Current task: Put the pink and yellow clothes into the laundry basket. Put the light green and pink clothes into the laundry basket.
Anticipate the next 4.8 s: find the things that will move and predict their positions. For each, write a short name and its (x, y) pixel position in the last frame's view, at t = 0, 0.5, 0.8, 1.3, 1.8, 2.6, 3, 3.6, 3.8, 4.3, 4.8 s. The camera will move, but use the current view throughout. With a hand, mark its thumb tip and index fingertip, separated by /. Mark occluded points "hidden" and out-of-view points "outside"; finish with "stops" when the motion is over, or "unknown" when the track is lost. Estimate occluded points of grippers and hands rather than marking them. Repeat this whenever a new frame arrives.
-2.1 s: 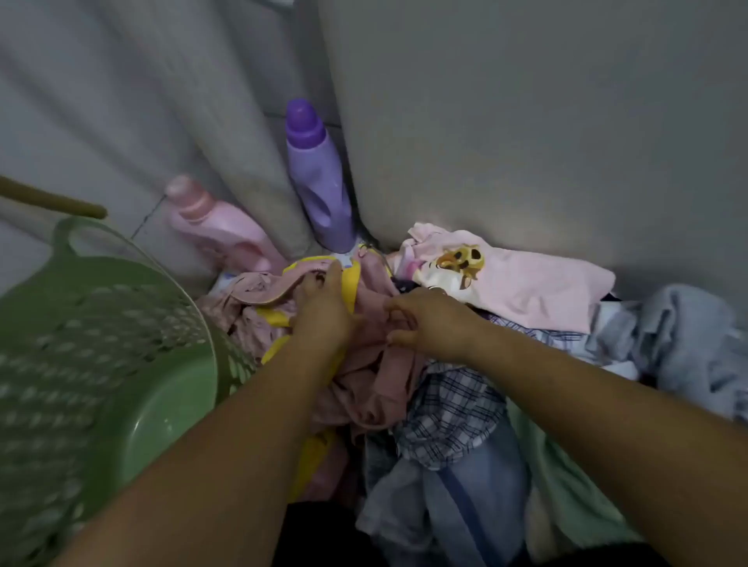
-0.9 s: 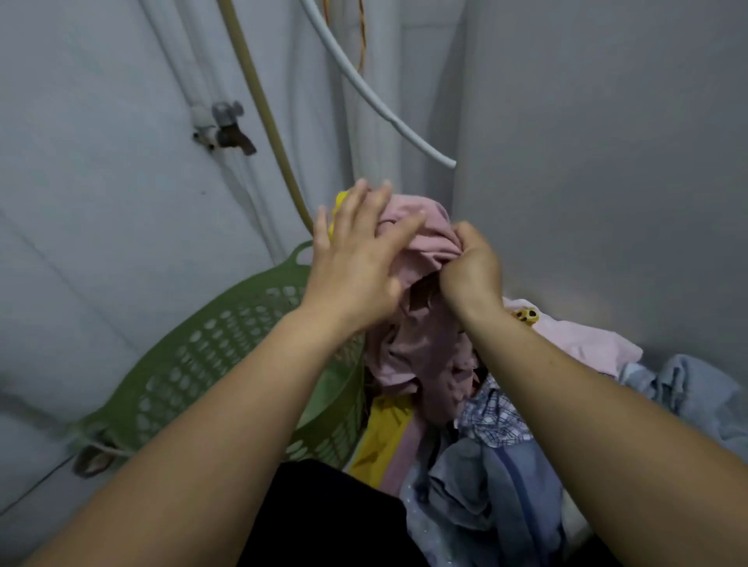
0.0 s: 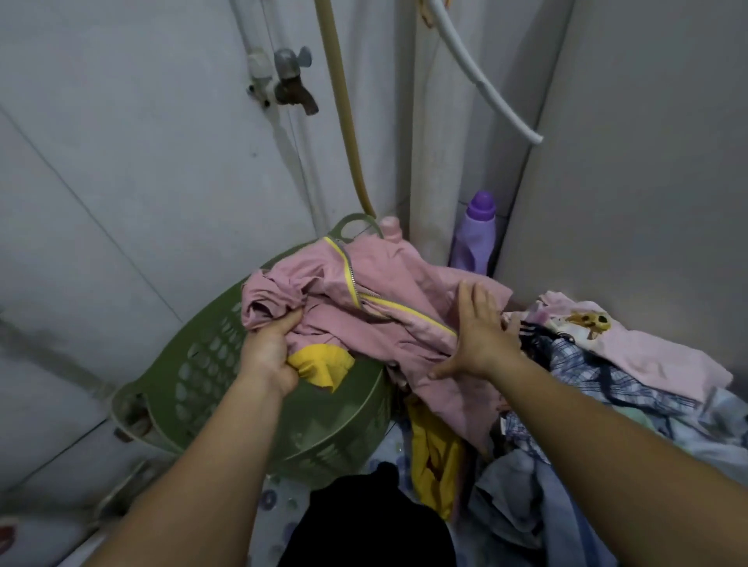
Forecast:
pink and yellow clothes: (386, 316) (354, 330) (380, 320) (302, 313) (337, 349) (313, 371) (325, 380) (307, 361) stops
left hand: (307, 314)/(311, 307) (292, 340)/(305, 338) (278, 335)/(290, 345) (165, 332)/(215, 327) (315, 344)/(298, 313) (274, 328)/(275, 322) (318, 420)/(306, 386) (516, 324)/(517, 316) (526, 389)/(530, 386) (545, 485)/(535, 430) (591, 411)/(568, 362)
right hand: (428, 373)/(468, 277) (407, 351)/(409, 318) (424, 287)/(430, 280) (268, 365)/(259, 344) (356, 353)/(363, 314) (368, 320)/(362, 316) (379, 344)/(374, 340) (519, 399)/(512, 382) (589, 441)/(584, 421) (602, 468)/(577, 435) (612, 398)/(608, 367)

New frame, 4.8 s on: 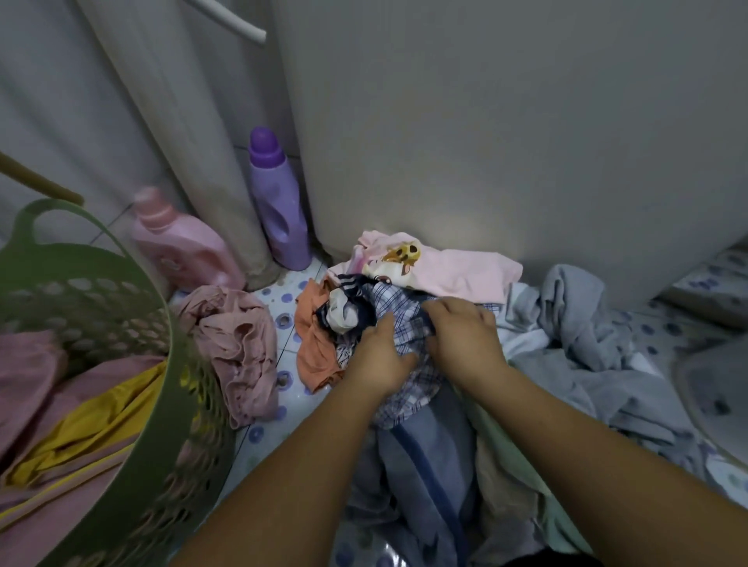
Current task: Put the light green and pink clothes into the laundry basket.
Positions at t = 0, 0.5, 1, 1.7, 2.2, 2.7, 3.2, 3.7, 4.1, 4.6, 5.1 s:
light pink cartoon shirt: (432, 267) (395, 241) (379, 282) (364, 328) (358, 409) (348, 317) outside outside stops
mint green garment: (526, 479) (526, 479) (526, 479) (532, 457) (467, 493) (296, 374) outside (98, 440) stops
pink elastic-waist pants: (234, 345) (234, 345) (234, 345) (234, 345) (234, 345) (234, 345) (234, 345) (234, 345) (234, 345) (234, 345) (242, 332)
left hand: (415, 352)/(388, 306) (388, 290)/(352, 233) (349, 251)/(337, 250) (316, 296)/(305, 286) (381, 304)/(334, 252) (66, 273)/(187, 254) unknown
right hand: (431, 332)/(423, 299) (403, 238)/(399, 238) (395, 215)/(395, 228) (442, 308)/(440, 308) (317, 119)/(320, 98) (342, 437)/(366, 366) (55, 233)/outside (117, 405)/(38, 390) (316, 360)/(291, 351) (308, 349)/(298, 333) (301, 356)/(303, 322)

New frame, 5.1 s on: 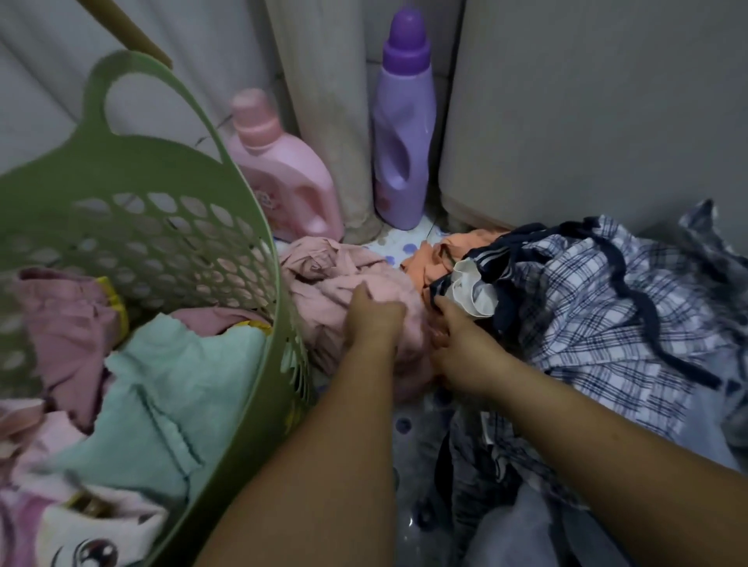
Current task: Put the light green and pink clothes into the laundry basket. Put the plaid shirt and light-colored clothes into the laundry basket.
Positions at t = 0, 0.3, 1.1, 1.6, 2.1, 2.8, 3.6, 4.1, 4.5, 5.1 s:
pink elastic-waist pants: (345, 298) (379, 321) hidden outside (100, 332) (93, 344) (131, 394) stops
plaid shirt with navy trim: (614, 316) (614, 316) (614, 316) (614, 316) (614, 316) (614, 316) (614, 316) (586, 359) (592, 277) (352, 170)
left hand: (404, 306)/(377, 284) (555, 217)/(544, 161) unknown
right hand: (423, 348)/(425, 299) (461, 361)/(493, 290) (377, 258)/(359, 245) outside (272, 303)/(197, 201) outside (547, 249)/(523, 227) (644, 320)/(623, 306) outside (481, 281)/(476, 224)

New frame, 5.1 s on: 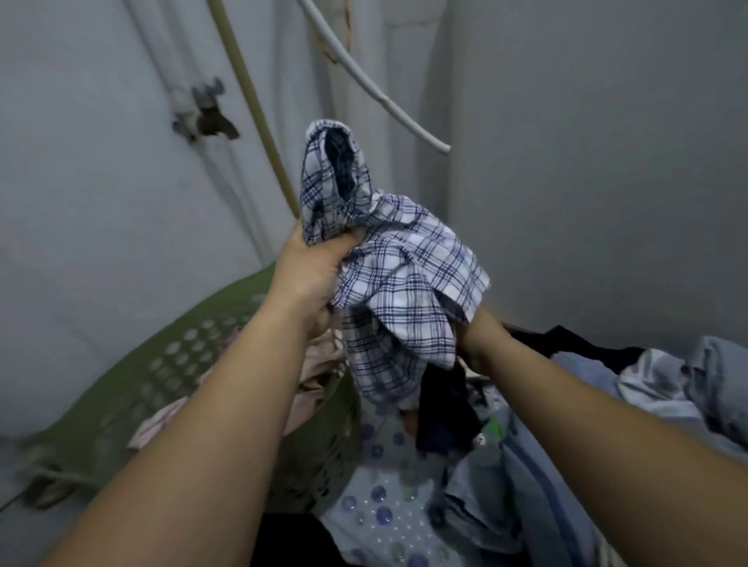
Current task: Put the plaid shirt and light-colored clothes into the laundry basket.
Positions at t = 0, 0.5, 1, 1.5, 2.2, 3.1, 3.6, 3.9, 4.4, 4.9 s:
plaid shirt with navy trim: (392, 281) (226, 285) (254, 374) (240, 383) stops
beige and white clothes: (666, 545) (666, 545) (666, 545) (666, 545) (666, 545) (649, 418) (589, 395) (523, 366) (450, 314) (201, 257)
left hand: (366, 236)/(351, 216) (152, 285)/(140, 269) (255, 436)/(262, 391) (348, 323)/(346, 322) (598, 504)/(551, 423) (603, 401)/(598, 393) (513, 310)/(530, 299) (452, 269)/(463, 262) (360, 270)/(376, 256) (130, 253)/(139, 230)
right hand: (436, 314)/(438, 298) (245, 301)/(239, 279) (319, 325)/(316, 316) (423, 326)/(420, 325) (606, 435)/(584, 421) (631, 293)/(629, 281) (621, 459)/(619, 401) (541, 466)/(567, 373) (512, 309)/(518, 276) (257, 236)/(249, 191)

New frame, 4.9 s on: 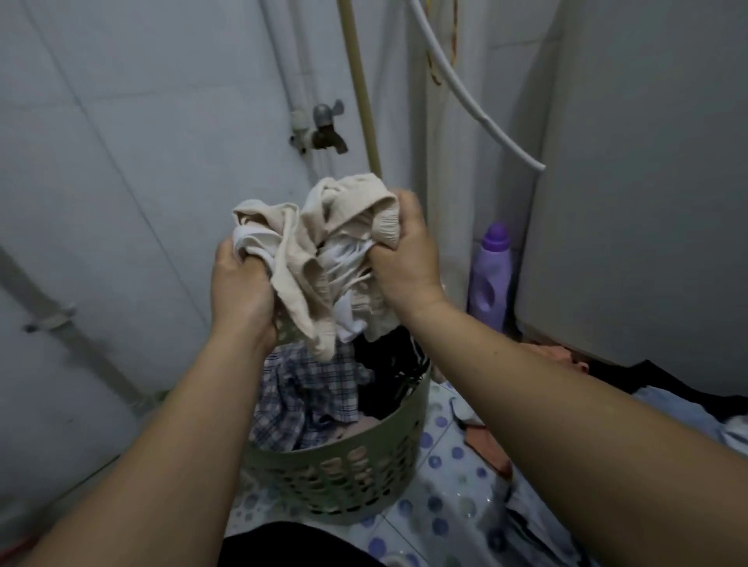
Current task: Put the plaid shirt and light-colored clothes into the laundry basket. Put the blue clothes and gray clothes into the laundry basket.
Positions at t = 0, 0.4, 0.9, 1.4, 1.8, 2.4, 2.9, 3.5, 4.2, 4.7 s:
beige and white clothes: (325, 257) (338, 354) (351, 344) (327, 354) (352, 368) stops
blue denim shorts: (678, 415) (678, 415) (678, 415) (678, 415) (678, 415) (678, 415) (653, 507) (579, 405) (509, 360) (439, 263)
left hand: (265, 249)/(271, 230) (285, 366)/(280, 344) (342, 376)/(358, 345) (316, 440)/(322, 405) (335, 373)/(334, 371) (585, 459)/(589, 443) (635, 493)/(602, 428) (542, 289)/(552, 295) (448, 274)/(471, 284) (336, 235)/(360, 229)
right hand: (371, 243)/(369, 203) (391, 330)/(391, 315) (437, 367)/(439, 338) (374, 315)/(364, 312) (433, 318)/(417, 319) (651, 466)/(618, 431) (646, 441)/(680, 459) (665, 289)/(661, 294) (576, 382)/(577, 368) (523, 247)/(541, 258)

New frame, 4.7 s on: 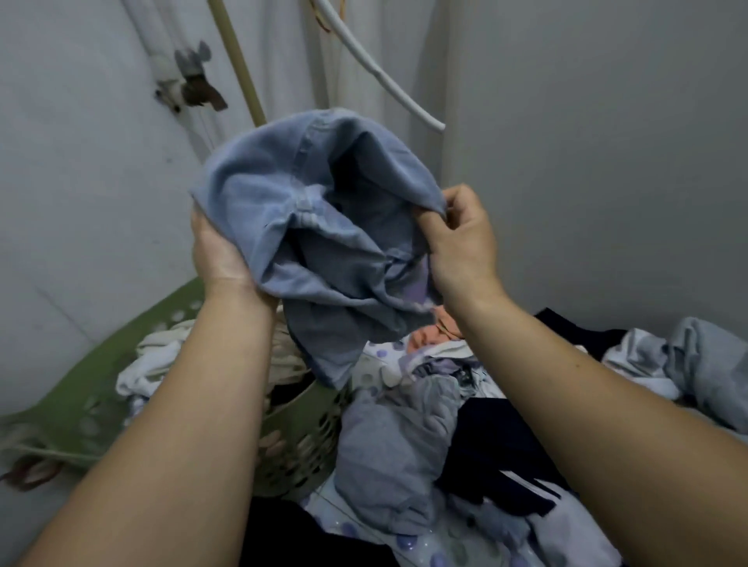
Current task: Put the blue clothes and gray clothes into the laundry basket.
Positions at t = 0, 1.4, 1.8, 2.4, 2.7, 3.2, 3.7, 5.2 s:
blue denim shorts: (327, 228) (250, 339) (255, 344) (263, 352) stops
gray shorts with green accents: (395, 450) (395, 450) (395, 450) (395, 450) (395, 450) (420, 413) (482, 392) (428, 437)
left hand: (213, 205)/(239, 195) (238, 408)/(240, 347) unknown
right hand: (415, 205)/(429, 215) (277, 382)/(256, 328) unknown

